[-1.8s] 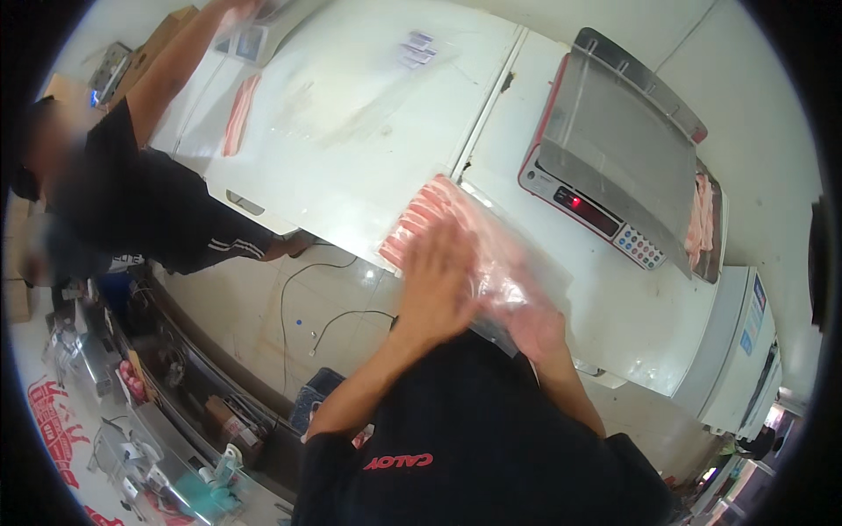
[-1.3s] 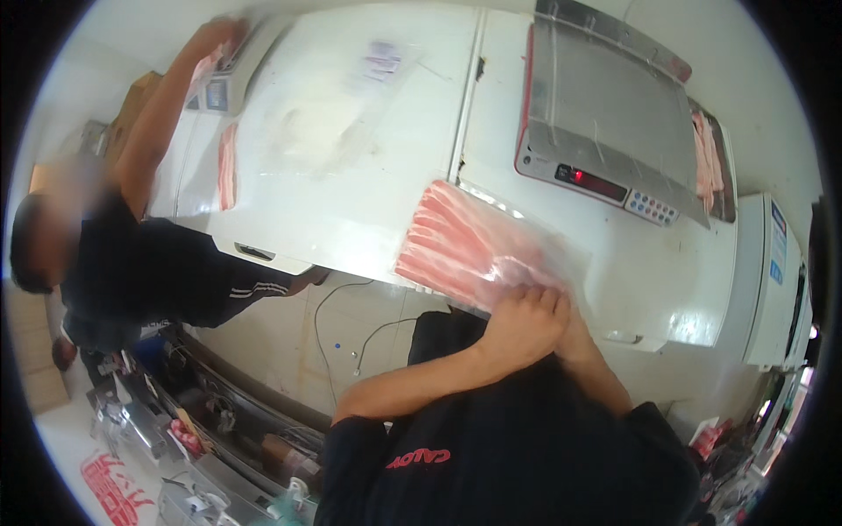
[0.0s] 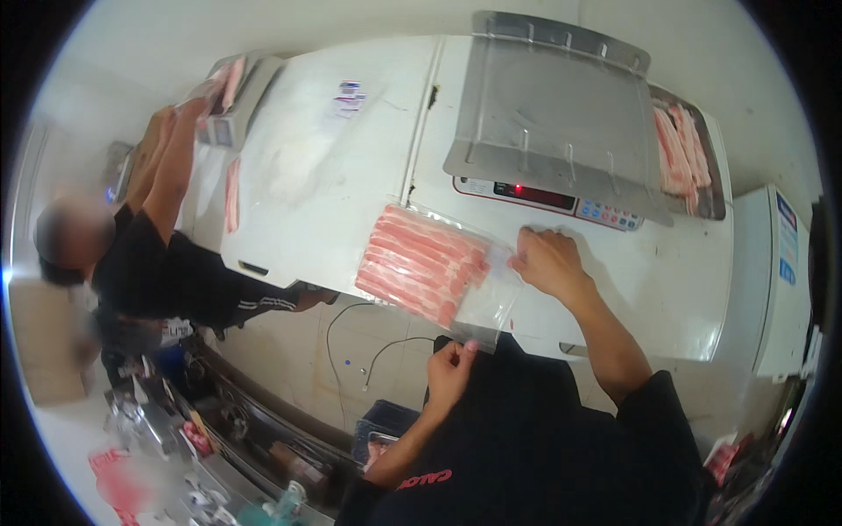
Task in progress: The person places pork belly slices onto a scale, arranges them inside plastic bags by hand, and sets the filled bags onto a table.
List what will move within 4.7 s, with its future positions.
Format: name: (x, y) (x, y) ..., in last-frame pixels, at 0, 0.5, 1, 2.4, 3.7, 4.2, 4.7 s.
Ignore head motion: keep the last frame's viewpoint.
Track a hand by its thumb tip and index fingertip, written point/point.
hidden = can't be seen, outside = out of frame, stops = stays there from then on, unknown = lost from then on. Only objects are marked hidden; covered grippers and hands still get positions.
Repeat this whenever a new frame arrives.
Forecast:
clear plastic bag filled with pork slices: (432, 270) (358, 279) (396, 118) (391, 128) stops
narrow pork belly strip: (692, 145) (692, 145) (692, 145) (574, 92) (476, 126) stops
wide stack of pork belly slices: (672, 155) (672, 155) (672, 155) (672, 155) (665, 158) (550, 120) (526, 122)
small folded pork belly strip: hidden hidden hidden hidden (704, 123) (704, 123) (698, 155)
left hand: (474, 344)/(470, 358) (253, 273)/(272, 283) (327, 167)/(332, 180) (337, 244)/(323, 235) (347, 241)/(332, 230) stops
right hand: (518, 259)/(526, 248) (398, 224)/(413, 269) (404, 210)/(405, 211) (648, 63)/(645, 68) (670, 135)/(689, 127) (627, 78)/(628, 68) (703, 181)/(704, 183)

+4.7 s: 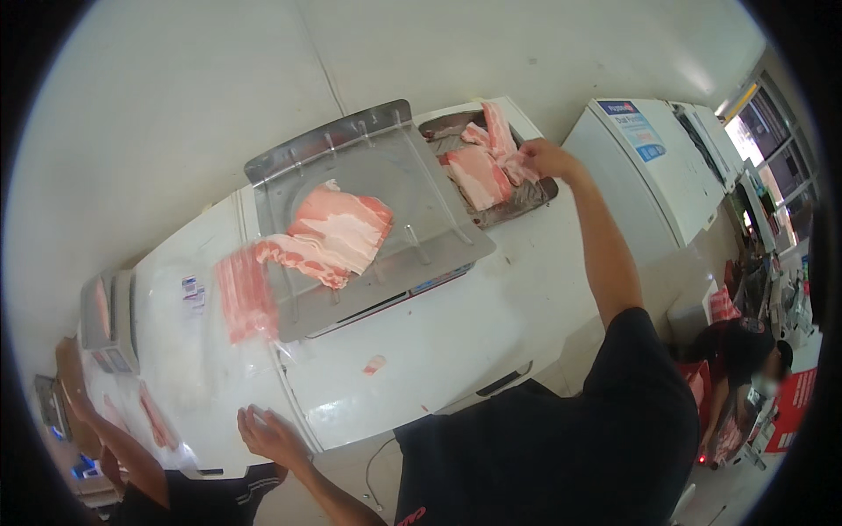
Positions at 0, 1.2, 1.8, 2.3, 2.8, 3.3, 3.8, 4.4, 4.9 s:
long stack of streaky pork belly slices: hidden outside outside outside outside outside (446, 494) (367, 201) (334, 242)
small folded pork belly strip: (504, 142) (461, 160) stops
left hand: (264, 413)/(249, 409) (355, 260)/(354, 237) (382, 384)/(379, 344) (446, 489)/(466, 469) (457, 489)/(478, 472) (457, 473)/(478, 458) (375, 399)/(376, 371) (259, 381)/(247, 362) (186, 364)/(175, 359)
right hand: (521, 162)/(523, 162) (264, 255)/(279, 235) (438, 476)/(431, 479) outside outside outside (463, 493)/(451, 484) (360, 209)/(395, 179) (436, 253)/(446, 219)

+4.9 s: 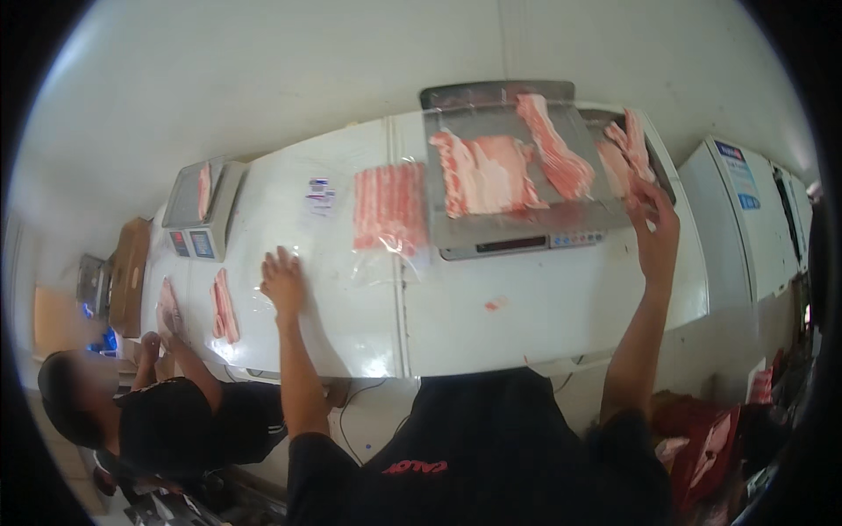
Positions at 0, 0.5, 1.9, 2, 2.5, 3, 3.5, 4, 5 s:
pale stack of pork belly slices: (616, 166) hidden (570, 87) (512, 127) (488, 168) stops
clear plastic bag with purple label: (303, 243) (286, 211) (415, 326) (406, 333) (434, 334) (426, 335) (414, 336) (408, 333) (412, 328)
left hand: (292, 263)/(279, 255) (235, 259)/(231, 248) (444, 353)/(442, 367) (437, 355)/(436, 372) (455, 357)/(451, 359) (457, 349)/(450, 350) stops
right hand: (627, 203)/(637, 179) (607, 190)/(609, 166) (590, 97)/(596, 79) (554, 127)/(561, 98) (502, 318)/(490, 313) (495, 319)/(485, 313) (476, 171)/(477, 147) (465, 141)/(468, 131) (554, 139)/(559, 119)

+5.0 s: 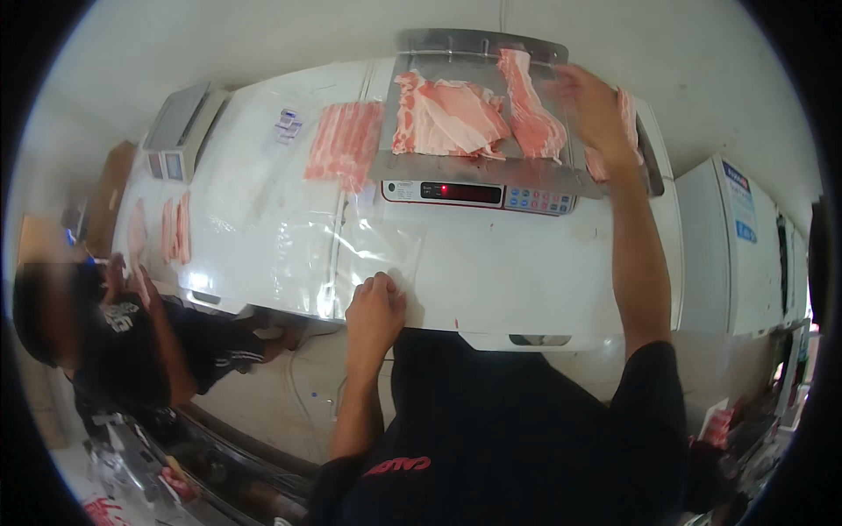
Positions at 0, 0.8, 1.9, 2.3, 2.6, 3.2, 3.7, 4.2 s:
pale stack of pork belly slices: (463, 116) (471, 109) (377, 154) (430, 289) (499, 262) (437, 286) (369, 267) (337, 287)
clear plastic bag with purple label: (349, 260) (344, 264) (176, 336) (176, 336) (267, 326) (311, 263) (348, 285) (336, 296)
left hand: (398, 295)/(388, 292) (401, 297)/(392, 294) (339, 197)/(324, 163) (407, 248)/(392, 225) (425, 280)/(405, 262) (385, 285)/(379, 278) (472, 337)/(471, 311) (296, 242)/(289, 251)
right hand: (542, 99)/(554, 83) (473, 100)/(480, 94) (394, 162)/(399, 109) (481, 258)/(432, 236) (535, 266)/(507, 237) (461, 298)/(441, 252) (380, 257)/(350, 240) (375, 306)/(362, 294)

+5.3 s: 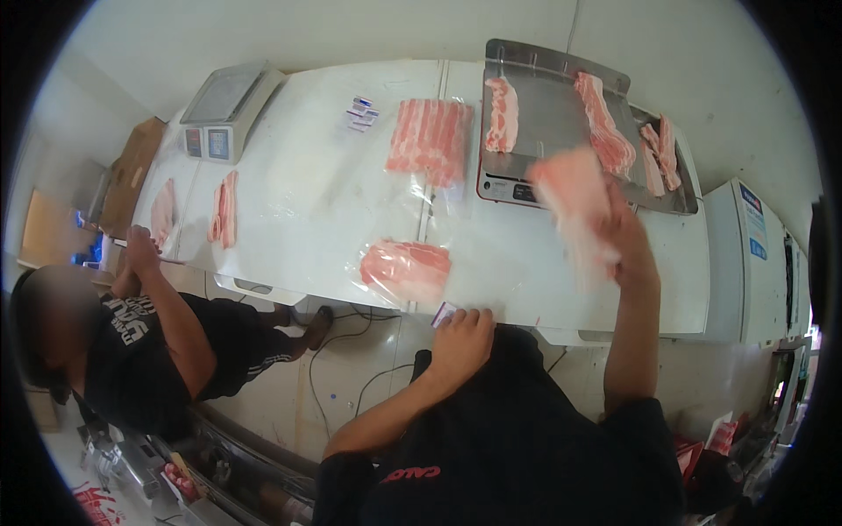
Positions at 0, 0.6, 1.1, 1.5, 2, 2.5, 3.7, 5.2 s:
narrow pork belly strip: (501, 116) (501, 116) (501, 116) (501, 116) (501, 116) (501, 116) (431, 257) hidden
wide stack of pork belly slices: (576, 208) (481, 295) (434, 269) (416, 242) (423, 240) (413, 236) (413, 243) (441, 262)
clear plastic bag with purple label: (424, 274) (441, 272) (411, 272) (411, 273) (433, 272) (431, 269) (421, 266) (442, 276)
left hand: (492, 329)/(483, 318) (476, 328)/(479, 321) (467, 323)/(469, 309) (438, 291)/(427, 262) (447, 286)/(429, 246) (476, 290)/(453, 246) (485, 321)/(487, 308) (426, 250)/(411, 215)
right hand: (591, 218)/(584, 178) (497, 320)/(486, 292) (464, 280)/(458, 258) (455, 273)/(448, 253) (461, 297)/(464, 276) (528, 287)/(531, 286) (429, 282)/(417, 257) (617, 150)/(627, 134)

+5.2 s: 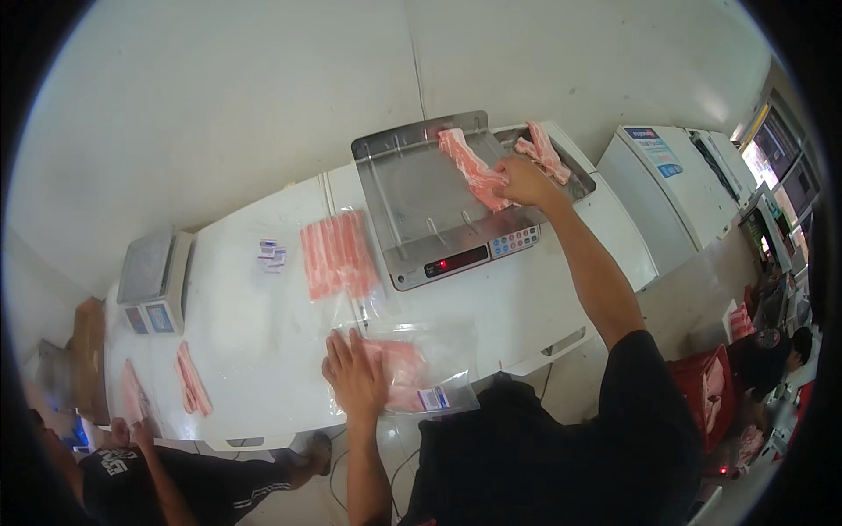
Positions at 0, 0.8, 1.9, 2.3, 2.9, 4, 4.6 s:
long stack of streaky pork belly slices: (475, 171) (475, 175) (421, 150) (436, 151) (414, 182) (437, 228) (437, 222)
clear plastic bag with purple label: (401, 371) (627, 325) stops
left hand: (378, 355)/(352, 332) (478, 162)/(467, 140) (392, 129)/(393, 121) (267, 199)/(283, 173) (422, 165)/(407, 150) (428, 196)/(425, 185) (450, 194)/(431, 183)
right hand: (499, 187)/(502, 167) (478, 141)/(483, 129) (428, 134)/(415, 127) (472, 97)/(464, 81) (431, 158)/(439, 144) (444, 188)/(447, 182) (442, 183)/(446, 179)

